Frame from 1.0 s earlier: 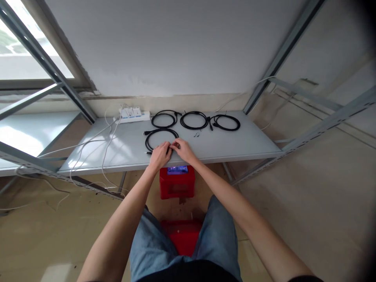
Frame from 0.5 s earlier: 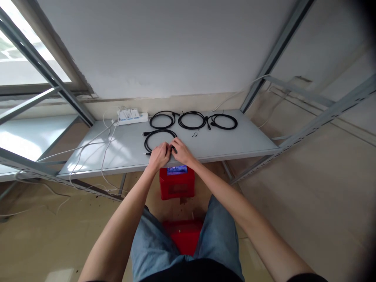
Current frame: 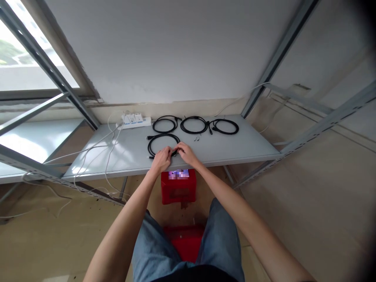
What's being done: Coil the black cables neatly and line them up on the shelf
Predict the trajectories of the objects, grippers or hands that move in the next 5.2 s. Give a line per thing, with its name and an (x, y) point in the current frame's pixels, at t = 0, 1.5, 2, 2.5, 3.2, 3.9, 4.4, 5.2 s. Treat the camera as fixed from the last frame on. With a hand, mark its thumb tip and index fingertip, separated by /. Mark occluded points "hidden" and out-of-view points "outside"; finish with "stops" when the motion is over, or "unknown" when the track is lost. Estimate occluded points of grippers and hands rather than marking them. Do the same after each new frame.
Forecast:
right hand: (179, 150)/(174, 152) (176, 152)/(176, 155) (175, 153)/(176, 151) (178, 154)/(174, 153) (175, 152)/(175, 154) (183, 157)/(176, 154) (177, 156)/(174, 155) (177, 151)/(176, 153)

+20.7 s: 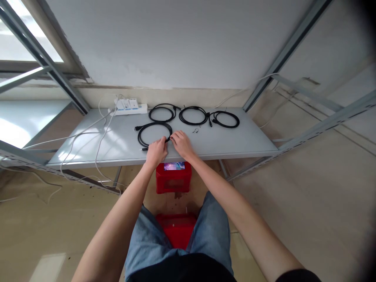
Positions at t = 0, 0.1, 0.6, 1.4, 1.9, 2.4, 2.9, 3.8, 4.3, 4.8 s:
coiled black cable: (154, 135) (155, 135) (155, 135) (155, 135) (155, 134) (154, 134) (155, 135) (159, 136) (153, 143) (148, 140)
thin black twist tie: hidden hidden hidden (168, 139) (168, 138) (168, 138) (169, 138) (173, 145) (151, 147) (128, 149)
left hand: (166, 144)/(167, 142) (166, 144)/(167, 142) (166, 144)/(167, 142) (166, 143)/(167, 142) (165, 143)/(166, 143) (165, 144)/(166, 143) (166, 143)/(166, 142) (170, 145)/(166, 149) (137, 156)/(141, 154) (167, 149)/(166, 140)
right hand: (171, 138)/(169, 140) (171, 139)/(169, 140) (172, 139)/(169, 141) (171, 141)/(168, 141) (172, 139)/(169, 142) (170, 140)/(168, 142) (171, 138)/(170, 140) (202, 139)/(198, 140) (204, 138)/(201, 140) (202, 135)/(199, 129)

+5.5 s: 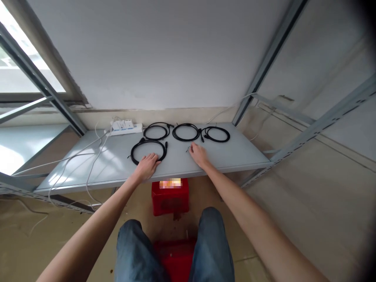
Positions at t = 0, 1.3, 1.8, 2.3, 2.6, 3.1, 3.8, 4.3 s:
thin black twist tie: (189, 149) hidden (162, 156) (164, 151) (163, 151) (157, 155) stops
right hand: (191, 148)/(190, 148) (192, 147)/(191, 146) (165, 157)/(164, 159) (163, 151)/(165, 153) (165, 148)/(167, 151) (159, 154)/(159, 157) stops

